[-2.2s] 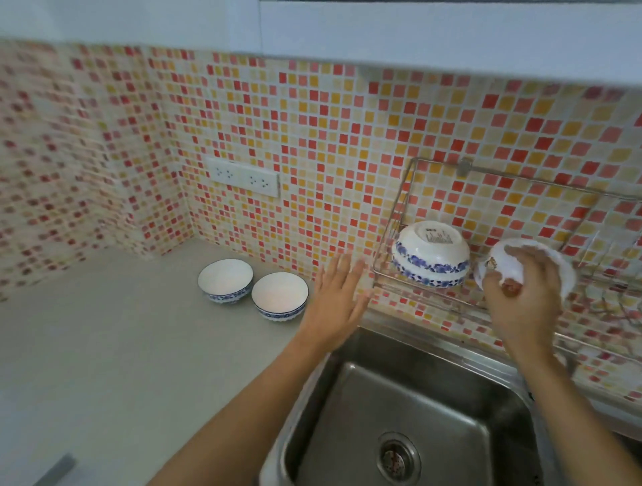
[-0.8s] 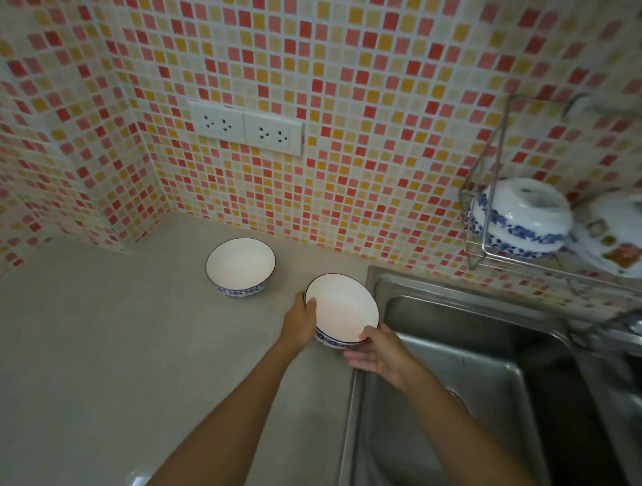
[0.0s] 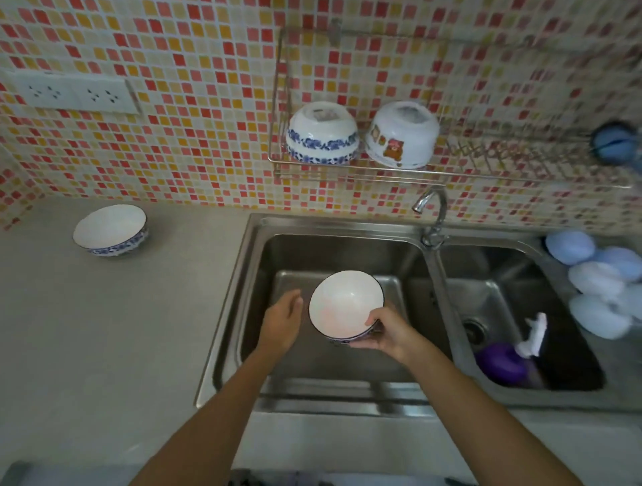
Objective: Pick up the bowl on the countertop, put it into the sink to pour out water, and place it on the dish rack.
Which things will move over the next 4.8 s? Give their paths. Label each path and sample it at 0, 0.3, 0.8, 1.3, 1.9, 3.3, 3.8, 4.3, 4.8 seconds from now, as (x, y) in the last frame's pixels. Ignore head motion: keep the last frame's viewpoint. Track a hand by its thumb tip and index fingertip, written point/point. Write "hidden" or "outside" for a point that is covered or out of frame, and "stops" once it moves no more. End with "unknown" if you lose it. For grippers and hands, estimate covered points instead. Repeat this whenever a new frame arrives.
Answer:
white bowl with blue geometric band: (346, 306) (368, 326) (377, 321) (366, 322) (417, 206) (404, 116) (393, 134) (400, 134) (398, 137)
left hand: (300, 300)/(300, 294) (307, 370)/(292, 356) (306, 367)/(290, 343) (310, 366)/(288, 340) (331, 165)/(316, 130) (361, 151)/(344, 122) (360, 154)/(344, 124) (389, 134)/(379, 112) (342, 152)/(328, 111)
right hand: (367, 324)/(363, 303) (383, 343)/(380, 339) (378, 354)/(398, 317) (379, 354)/(390, 313) (451, 224)/(443, 210) (406, 148)/(407, 93) (402, 158)/(387, 117) (407, 134)/(439, 98) (403, 143)/(435, 107)

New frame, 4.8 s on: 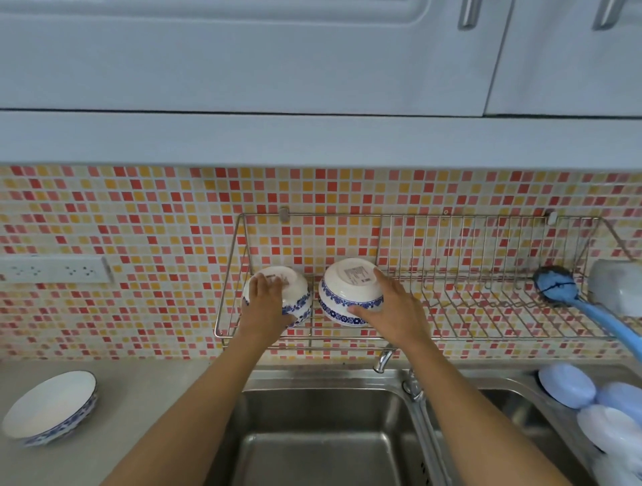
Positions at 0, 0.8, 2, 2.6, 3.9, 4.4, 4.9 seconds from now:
white bowl with blue floral band: (50, 408) (50, 408) (48, 408) (134, 415) outside outside outside
left hand: (294, 314)/(280, 277) (254, 317)/(243, 279) (5, 431)/(9, 417) (84, 425)/(107, 399) outside outside outside
right hand: (350, 305)/(376, 268) (340, 295)/(366, 264) (49, 430)/(78, 416) (135, 451)/(148, 424) outside outside outside

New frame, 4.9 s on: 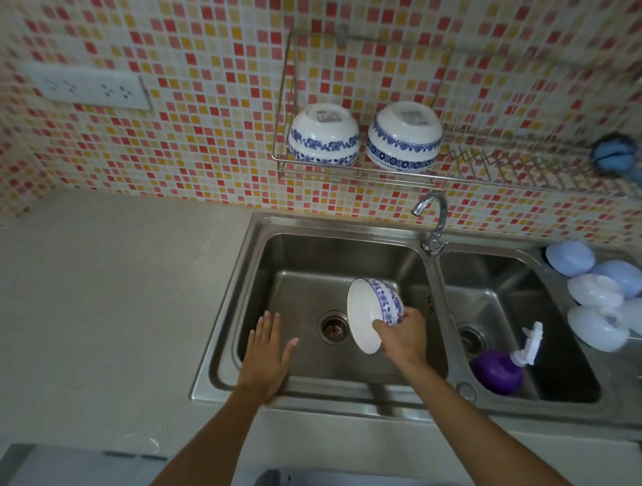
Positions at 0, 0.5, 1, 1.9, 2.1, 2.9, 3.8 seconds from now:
white bowl with blue floral band: (374, 315) (366, 209) (381, 93) (323, 101) (318, 107) (322, 111) (337, 117)
left hand: (295, 340)/(275, 312) (297, 151)/(286, 115) (297, 152)/(284, 122) (299, 155)/(284, 123) (300, 155)/(284, 124) (312, 140)/(299, 100) (344, 139)/(325, 95)
right hand: (373, 324)/(391, 314) (395, 228)/(386, 212) (400, 100)/(426, 88) (332, 139)/(313, 95) (333, 143)/(306, 103) (372, 123)/(400, 86) (388, 145)/(426, 116)

